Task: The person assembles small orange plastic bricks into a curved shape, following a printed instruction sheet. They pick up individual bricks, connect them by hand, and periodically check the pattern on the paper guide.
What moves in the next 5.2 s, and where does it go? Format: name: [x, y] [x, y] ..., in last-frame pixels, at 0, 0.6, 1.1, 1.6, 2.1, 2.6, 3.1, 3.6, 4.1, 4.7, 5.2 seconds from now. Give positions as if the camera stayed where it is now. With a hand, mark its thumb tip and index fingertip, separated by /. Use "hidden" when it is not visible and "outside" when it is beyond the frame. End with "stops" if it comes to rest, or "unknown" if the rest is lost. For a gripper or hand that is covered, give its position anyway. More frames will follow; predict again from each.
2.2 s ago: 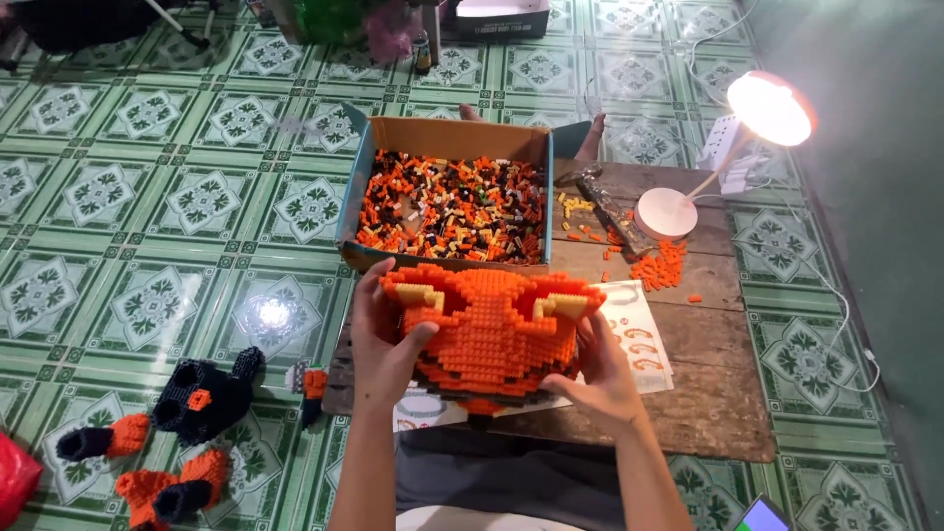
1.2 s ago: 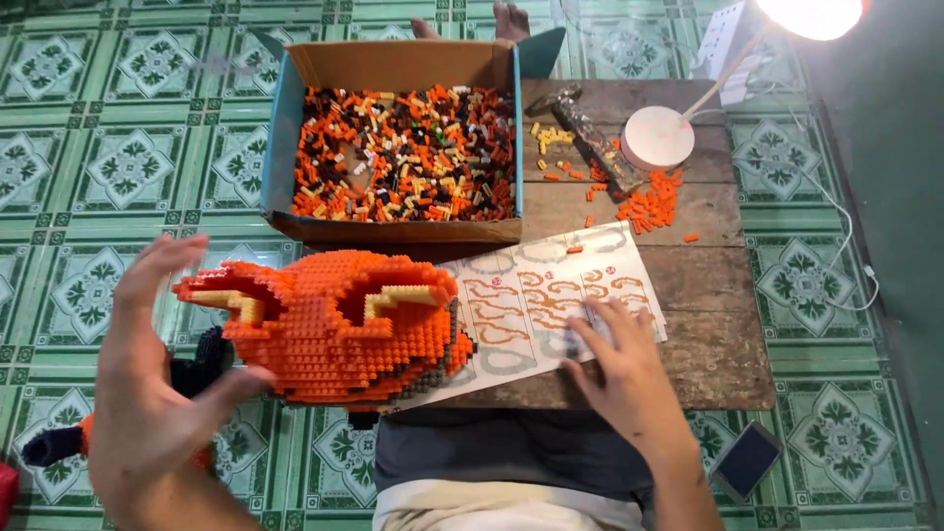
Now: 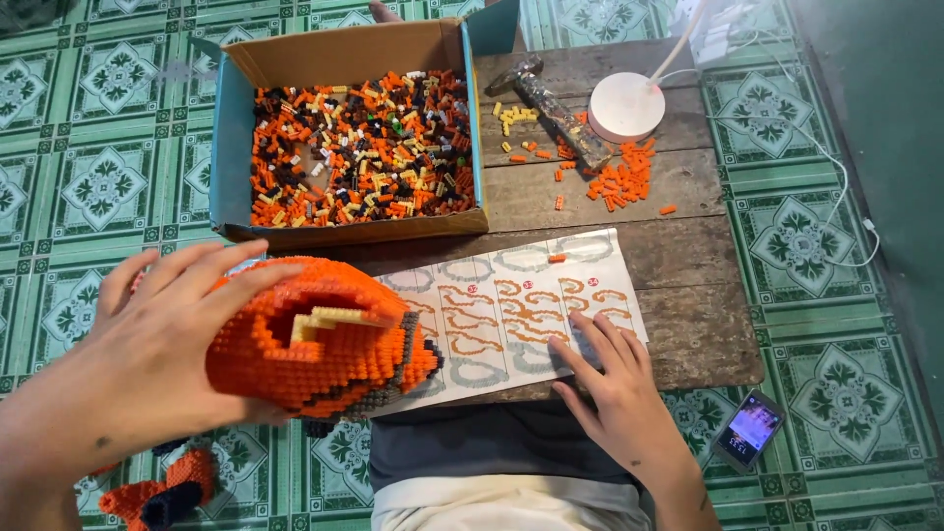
orange brick fox head: [317, 336] [283, 333] [295, 331] [302, 350] [306, 344] [247, 350] [268, 337] [152, 355] [87, 282] [213, 275] [214, 284]
printed instruction sheet: [494, 320] [503, 317] [503, 317] [503, 317] [503, 317] [503, 317] [485, 330] [494, 328] [488, 329] [479, 333] [467, 334]
left hand: [278, 428]/[287, 275] [143, 351]/[158, 301] [209, 356]/[188, 288] [189, 382]/[172, 300] [202, 385]/[155, 315] [105, 402]/[131, 371] [138, 370]/[139, 373] [30, 399]/outside outside [145, 284]/[148, 289] [164, 310]/[156, 310]
right hand: [556, 387]/[551, 339] [397, 418]/[414, 316] [404, 401]/[405, 301] [419, 399]/[431, 293] [416, 392]/[406, 298] [362, 358]/[325, 269] [425, 365]/[396, 308] [486, 357]/[463, 318] [480, 363]/[469, 322] [477, 367]/[466, 319] [495, 355]/[478, 312]

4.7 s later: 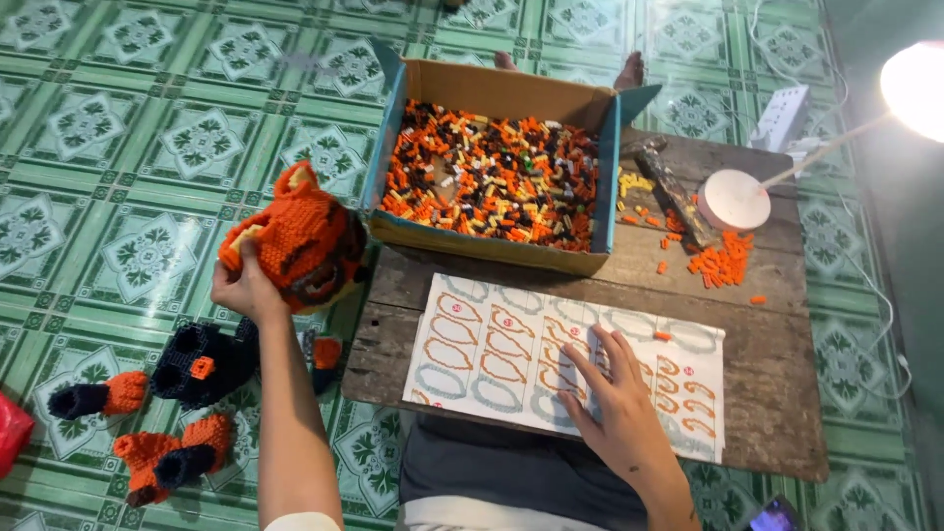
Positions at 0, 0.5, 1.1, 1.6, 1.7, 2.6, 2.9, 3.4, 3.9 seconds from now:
small orange brick piece: [662, 336] [662, 336] [674, 342] [685, 348] [686, 352] [621, 380] [614, 370] [611, 369] [636, 375]
small orange brick: [661, 267] [661, 267] [661, 267] [661, 267] [661, 267] [661, 267] [658, 259] [695, 318] hidden
left hand: [246, 238]/[245, 243] [245, 266]/[238, 264] [408, 331]/[414, 322] [614, 399]/[611, 334] [609, 398]/[603, 335] [608, 389]/[617, 380] [603, 378]/[605, 369] [602, 380]/[604, 370] [624, 392]/[639, 368]
right hand: [563, 397]/[564, 349] [588, 390]/[585, 346] [674, 351]/[672, 340] [685, 364]/[681, 342] [688, 372]/[689, 352] [708, 280]/[701, 264] [678, 269]/[669, 259] [703, 325]/[706, 312] [723, 309]/[718, 297]

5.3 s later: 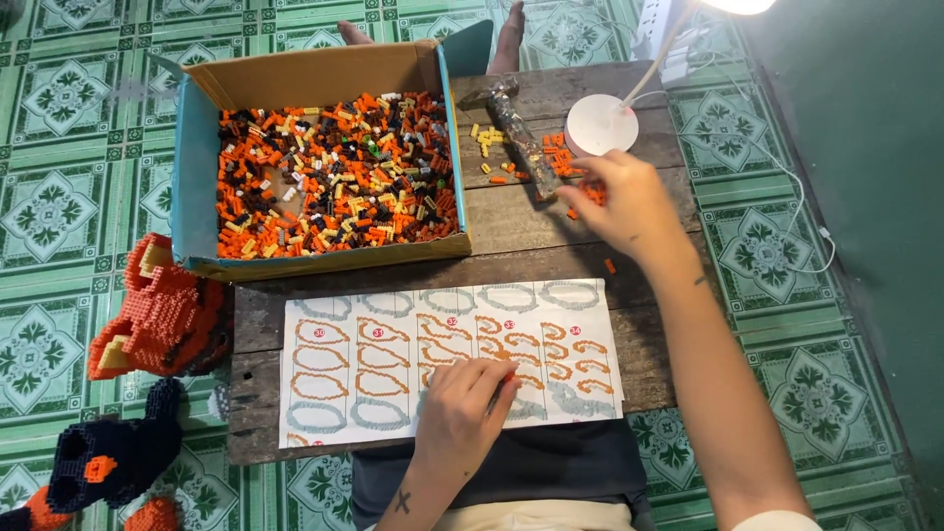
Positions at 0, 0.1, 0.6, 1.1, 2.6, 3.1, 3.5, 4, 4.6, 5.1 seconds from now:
worn metal hammer: [522, 140] [523, 136] [545, 83] [537, 78] [528, 93] stops
small orange brick piece: [513, 375] [515, 373] [518, 371] [519, 370] [480, 368] [488, 384] [492, 400] [497, 399] stops
small orange brick: hidden hidden hidden hidden [595, 225] [558, 364] [500, 397] hidden hidden hidden
left hand: [515, 385]/[511, 364] [517, 385]/[513, 366] [517, 384]/[518, 364] [516, 384]/[517, 364] [482, 378]/[477, 367] [491, 397]/[482, 388] [498, 422]/[482, 409] [500, 423]/[493, 412] [501, 419]/[496, 408] [505, 418]/[500, 407]
right hand: [567, 194]/[576, 164] [543, 205]/[555, 155] [619, 103]/[593, 87] [604, 91]/[579, 81] [591, 243]/[584, 230] [565, 389]/[566, 365] [511, 417]/[512, 405] [505, 418]/[510, 403] [513, 419]/[514, 401] [516, 416]/[517, 401]

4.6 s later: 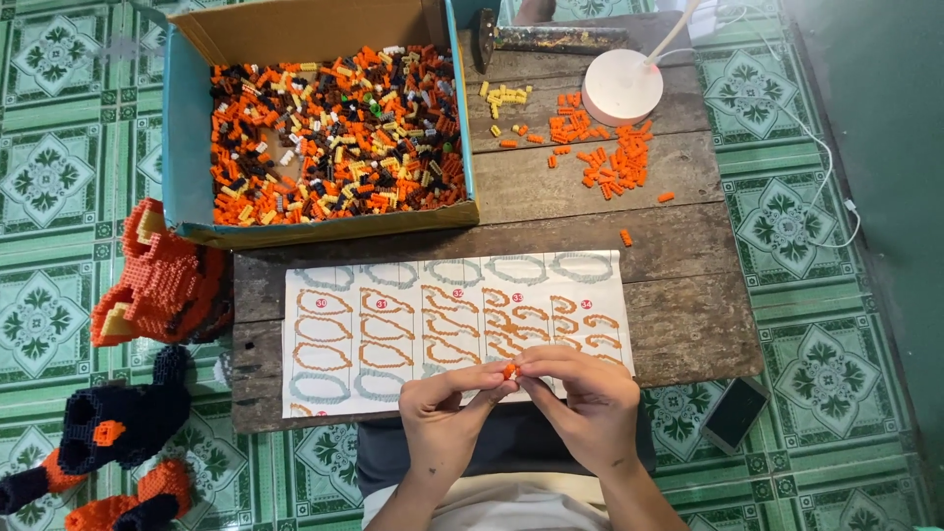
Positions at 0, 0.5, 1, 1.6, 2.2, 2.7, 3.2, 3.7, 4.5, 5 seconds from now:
small orange brick piece: [509, 372] [511, 371] [511, 372] [512, 371] [513, 373] [513, 370] [514, 383] [519, 378] [508, 341] [506, 351]
small orange brick: [552, 161] [552, 161] [552, 161] [552, 161] [552, 161] [552, 161] [552, 161] [552, 161] [552, 161] [555, 301]
left hand: [508, 390]/[503, 379] [512, 390]/[507, 379] [511, 394]/[504, 382] [512, 392]/[502, 379] [509, 395]/[504, 381] [509, 389]/[511, 368] [508, 398]/[518, 379] [502, 396]/[523, 374] [504, 368]/[509, 351] [503, 367]/[508, 351]
right hand: [521, 391]/[522, 374] [524, 389]/[525, 373] [525, 390]/[523, 374] [527, 386]/[526, 372] [528, 390]/[527, 374] [523, 389]/[524, 376] [524, 396]/[528, 387] [523, 394]/[537, 384] [562, 167]/[552, 153] [572, 322]/[557, 297]

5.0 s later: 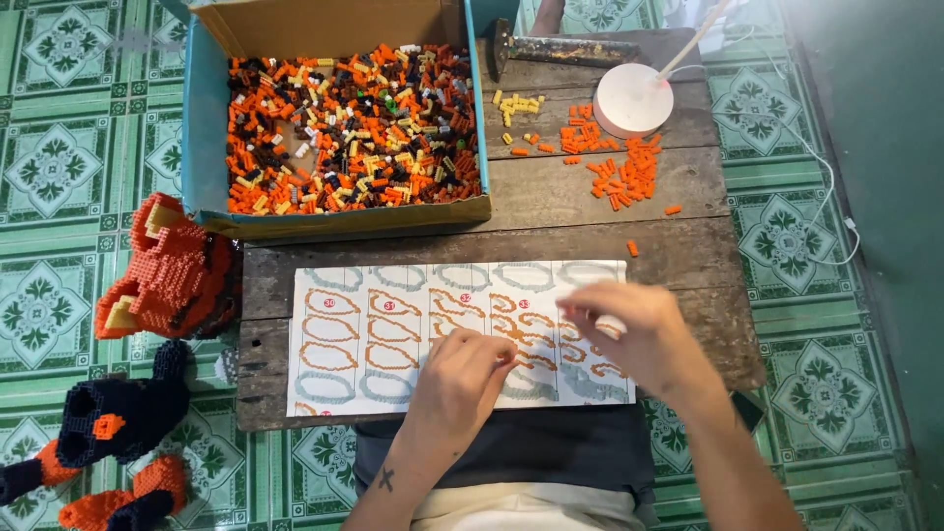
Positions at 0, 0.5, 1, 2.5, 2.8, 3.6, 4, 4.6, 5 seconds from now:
small orange brick piece: [512, 355] [508, 340] [506, 340] [513, 341] [513, 342] [527, 375] [518, 380] [533, 370] [528, 365]
small orange brick: [563, 305] [535, 343] [518, 351] hidden hidden hidden hidden hidden hidden
left hand: [508, 371]/[514, 355] [506, 354]/[508, 334] [508, 357]/[501, 335] [513, 361]/[509, 338] [513, 361]/[509, 337] [522, 391]/[530, 369] [516, 394]/[518, 365] [520, 391]/[522, 377] [519, 383]/[519, 365]
right hand: [577, 329]/[564, 303] [530, 354]/[539, 332] [515, 361]/[521, 341] [521, 364]/[526, 345] [520, 360]/[524, 345] [535, 391]/[539, 373] [528, 400]/[525, 368] [533, 391]/[542, 359] [554, 371]/[553, 342]

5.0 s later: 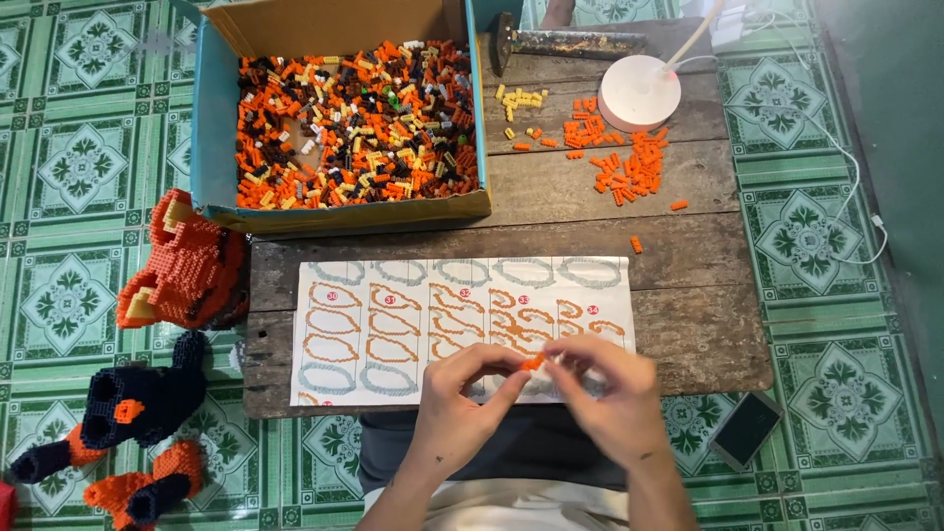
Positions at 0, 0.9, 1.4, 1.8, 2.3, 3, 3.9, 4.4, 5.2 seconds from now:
small orange brick piece: [533, 363] [481, 343] [493, 338] [497, 343] [500, 340] [502, 340] [496, 349] [491, 337] [500, 347]
small orange brick: [636, 245] [642, 254] [563, 320] [501, 342] hidden hidden hidden hidden hidden
left hand: [523, 381]/[523, 363] [474, 347]/[483, 336] [496, 352]/[493, 327] [497, 359]/[493, 337] [499, 358]/[494, 336] [503, 357]/[501, 339] [484, 347]/[480, 342] [481, 350]/[477, 329] [494, 362]/[502, 325]
right hand: [559, 370]/[558, 341] [653, 272]/[638, 244] [581, 336]/[576, 312] [516, 355]/[513, 343] [518, 354]/[513, 334] [516, 358]/[515, 334] [571, 330]/[564, 310] [573, 329]/[564, 311] [629, 202]/[633, 189]

